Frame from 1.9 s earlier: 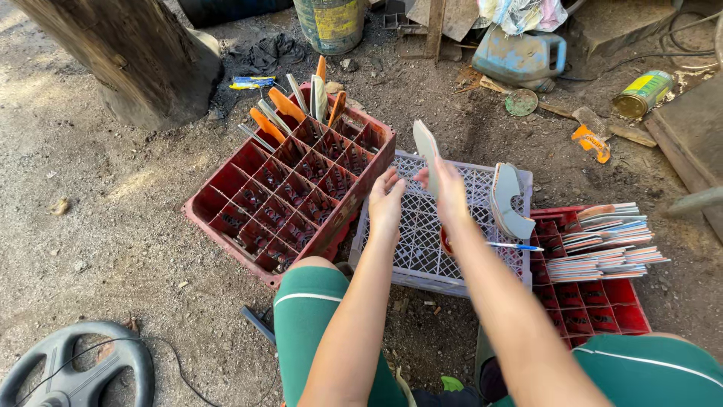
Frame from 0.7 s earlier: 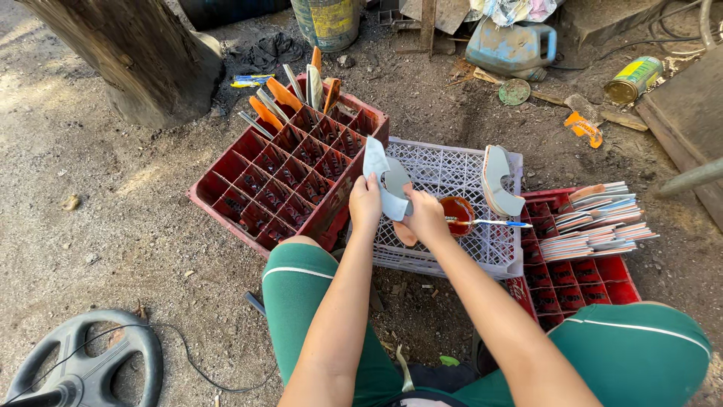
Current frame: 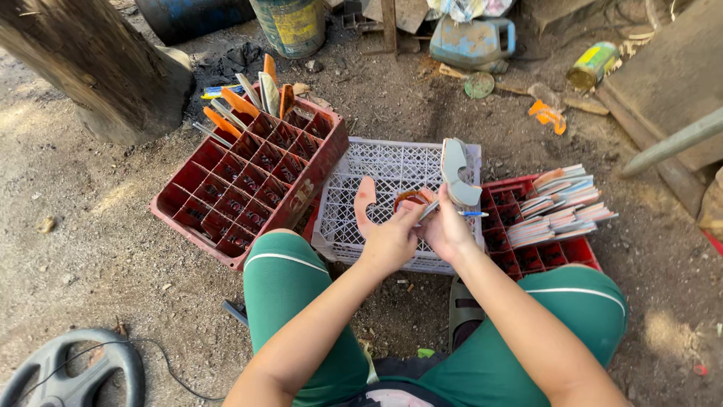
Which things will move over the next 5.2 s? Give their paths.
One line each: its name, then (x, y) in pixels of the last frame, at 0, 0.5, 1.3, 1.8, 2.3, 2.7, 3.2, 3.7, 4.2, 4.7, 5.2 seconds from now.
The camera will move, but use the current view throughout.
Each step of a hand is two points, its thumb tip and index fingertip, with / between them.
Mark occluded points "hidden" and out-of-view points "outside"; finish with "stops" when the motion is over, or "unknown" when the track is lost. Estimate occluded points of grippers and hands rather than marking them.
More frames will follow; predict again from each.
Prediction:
pale grey curved plastic piece: (429, 208) (446, 222) (447, 229) (427, 212) (400, 193) (394, 193) (386, 188) (389, 192) (381, 184) (384, 189) (384, 190)
blue and white glue toothbrush: (463, 214) (463, 214) (463, 214) (463, 214) (439, 214) (438, 212) (443, 199) (444, 208) (438, 214) (443, 217) (439, 194)
left hand: (411, 233)/(421, 203) (426, 256)/(425, 228) (424, 269)/(426, 237) (410, 253)/(406, 227) (384, 233)/(380, 209) (383, 230)/(377, 208) (378, 225)/(370, 207) (377, 228)/(369, 209) (372, 220)/(364, 201) (375, 227)/(366, 206) (373, 223)/(366, 210)
right hand: (445, 190)/(420, 194) (472, 182)/(452, 191) (469, 179)/(457, 201) (462, 176)/(452, 183) (448, 224)/(449, 214) (447, 217)/(451, 216) (463, 205)/(465, 200) (459, 215)/(458, 202) (450, 222)/(447, 214) (467, 222)/(462, 213) (463, 206)/(462, 191)

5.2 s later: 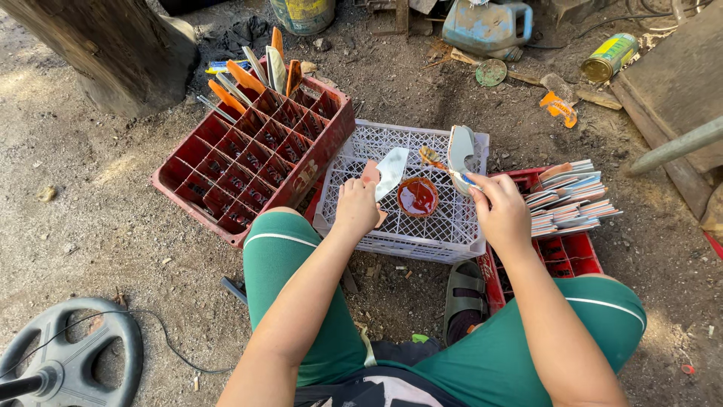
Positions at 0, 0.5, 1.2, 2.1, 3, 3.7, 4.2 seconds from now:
pale grey curved plastic piece: (390, 172) (408, 177) (402, 177) (409, 181) (401, 177) (405, 177) (408, 185)
blue and white glue toothbrush: (453, 172) (441, 185) (437, 195) (437, 193) (467, 187) (454, 180) (450, 188)
left hand: (377, 205)/(370, 191) (385, 211)/(387, 187) (383, 210)/(382, 189) (379, 210)/(387, 190) (380, 212)/(378, 190) (380, 209)/(383, 188) (379, 211)/(385, 194)
right hand: (471, 190)/(471, 176) (452, 199)/(452, 184) (445, 206)/(440, 194) (442, 203)/(437, 190) (472, 198)/(464, 186) (454, 197)/(448, 183) (451, 203)/(444, 189)

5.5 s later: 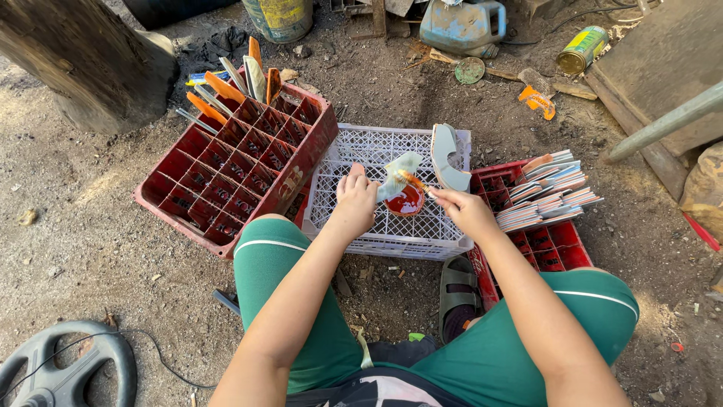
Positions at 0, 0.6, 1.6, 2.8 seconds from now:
pale grey curved plastic piece: (396, 176) (382, 178) (392, 181) (393, 174)
blue and white glue toothbrush: (428, 190) (444, 172) (439, 175) (424, 180)
left hand: (370, 210)/(375, 185) (375, 182)/(388, 184) (372, 182)/(399, 189) (369, 180)/(397, 186)
right hand: (437, 202)/(432, 189) (456, 188)/(449, 175) (433, 192)/(440, 175) (436, 194)/(432, 181)

